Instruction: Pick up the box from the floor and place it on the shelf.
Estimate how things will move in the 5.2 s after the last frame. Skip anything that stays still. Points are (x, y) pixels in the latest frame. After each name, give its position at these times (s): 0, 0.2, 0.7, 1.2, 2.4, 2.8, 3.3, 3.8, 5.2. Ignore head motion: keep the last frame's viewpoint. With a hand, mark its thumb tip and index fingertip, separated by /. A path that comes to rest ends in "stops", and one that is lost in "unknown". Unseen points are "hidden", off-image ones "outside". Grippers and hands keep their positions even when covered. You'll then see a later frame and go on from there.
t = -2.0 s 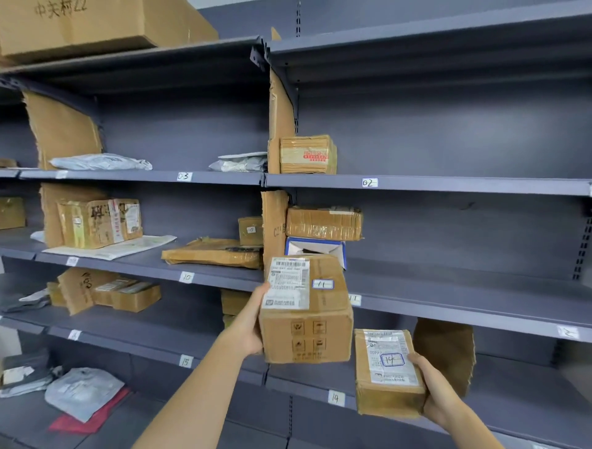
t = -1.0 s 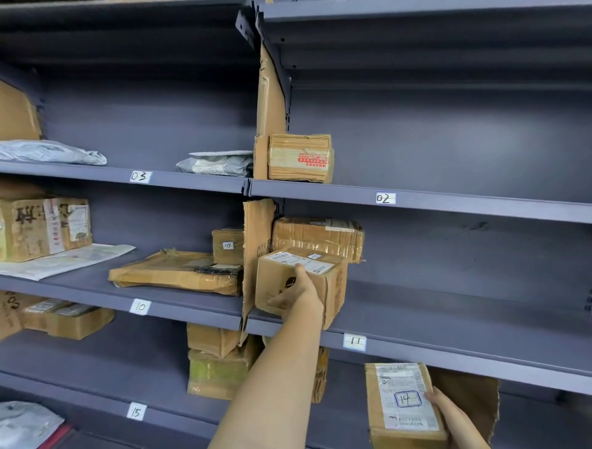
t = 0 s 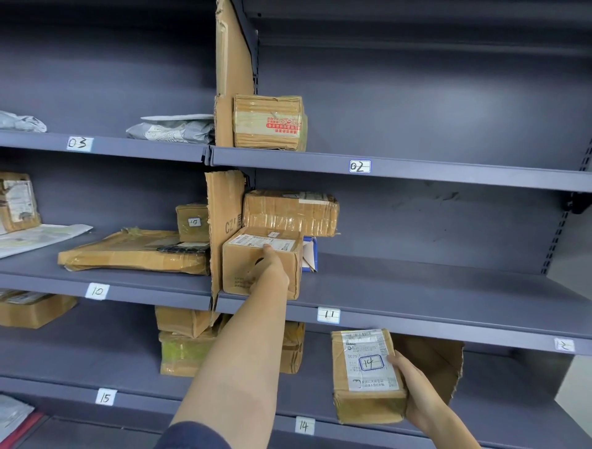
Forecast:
small cardboard box labeled 14: (368, 375) (362, 376) (267, 392) (123, 446) outside (257, 441) (337, 410) (327, 386) (319, 359)
left hand: (261, 240)/(257, 269) (256, 256)/(257, 268) (168, 349)/(150, 328) outside outside (197, 436)/(187, 404) (290, 396)/(279, 375) (292, 393)/(282, 371) (280, 385)/(270, 363)
right hand: (385, 357)/(372, 354) (379, 360)/(367, 358) (282, 377)/(270, 378) (124, 430)/(112, 433) outside (263, 423)/(253, 429) (353, 388)/(349, 389) (343, 366)/(344, 368) (331, 357)/(329, 345)

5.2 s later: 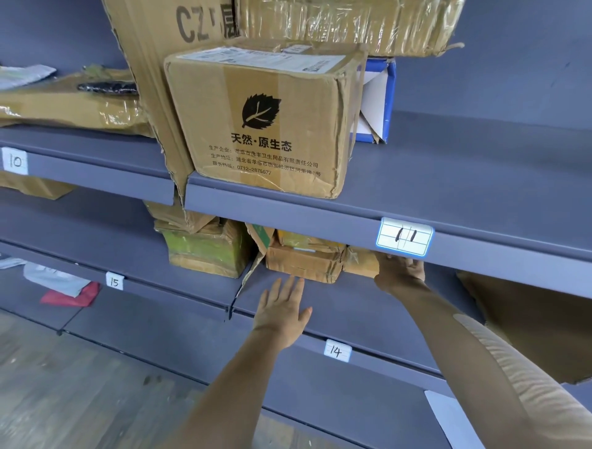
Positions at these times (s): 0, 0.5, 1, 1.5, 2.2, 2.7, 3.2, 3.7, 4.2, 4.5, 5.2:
small cardboard box labeled 14: (366, 261) (380, 247) (380, 247) (380, 247) hidden hidden hidden hidden hidden hidden hidden
left hand: (307, 303)/(298, 272) (316, 304)/(311, 270) (416, 394)/(418, 329) unknown
right hand: (385, 272)/(384, 253) (381, 283)/(396, 242) (557, 439)/outside unknown

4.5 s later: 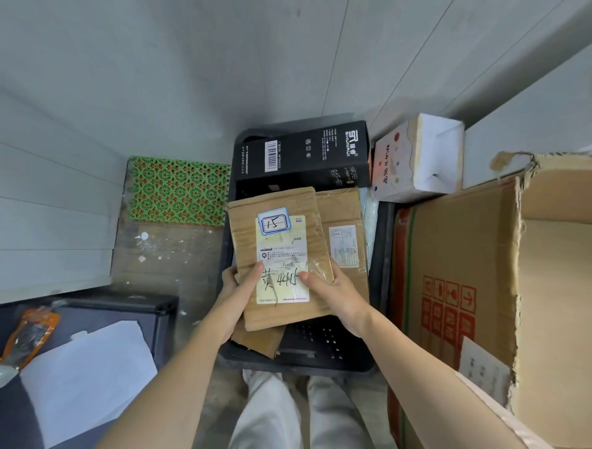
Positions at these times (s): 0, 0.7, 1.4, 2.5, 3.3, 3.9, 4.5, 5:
cardboard box with yellow label, marked 15: (280, 257) (221, 290) (213, 286) (209, 312) (210, 304) (207, 267) (211, 281) (135, 299)
black hair dryer box: (301, 157) (304, 159) (307, 156) (324, 237) (336, 232) (346, 233) (340, 220) (320, 223)
left hand: (262, 263)/(251, 262) (184, 294)/(198, 295) (189, 294)/(198, 292) (167, 329)/(187, 313) (179, 315)/(189, 309) (171, 275)/(183, 272) (177, 286)/(192, 288) (61, 317)/(98, 303)
right hand: (296, 276)/(307, 255) (324, 178)/(335, 139) (330, 186)/(317, 125) (333, 202)/(331, 172) (304, 258)/(298, 266) (323, 259)/(329, 258) (325, 252)/(350, 238) (353, 252)/(366, 219)

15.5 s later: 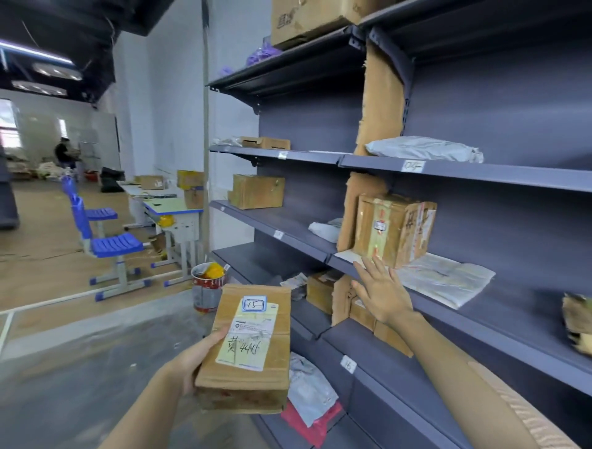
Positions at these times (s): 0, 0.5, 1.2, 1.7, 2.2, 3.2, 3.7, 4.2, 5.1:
cardboard box with yellow label, marked 15: hidden hidden (473, 430) outside outside outside outside outside hidden

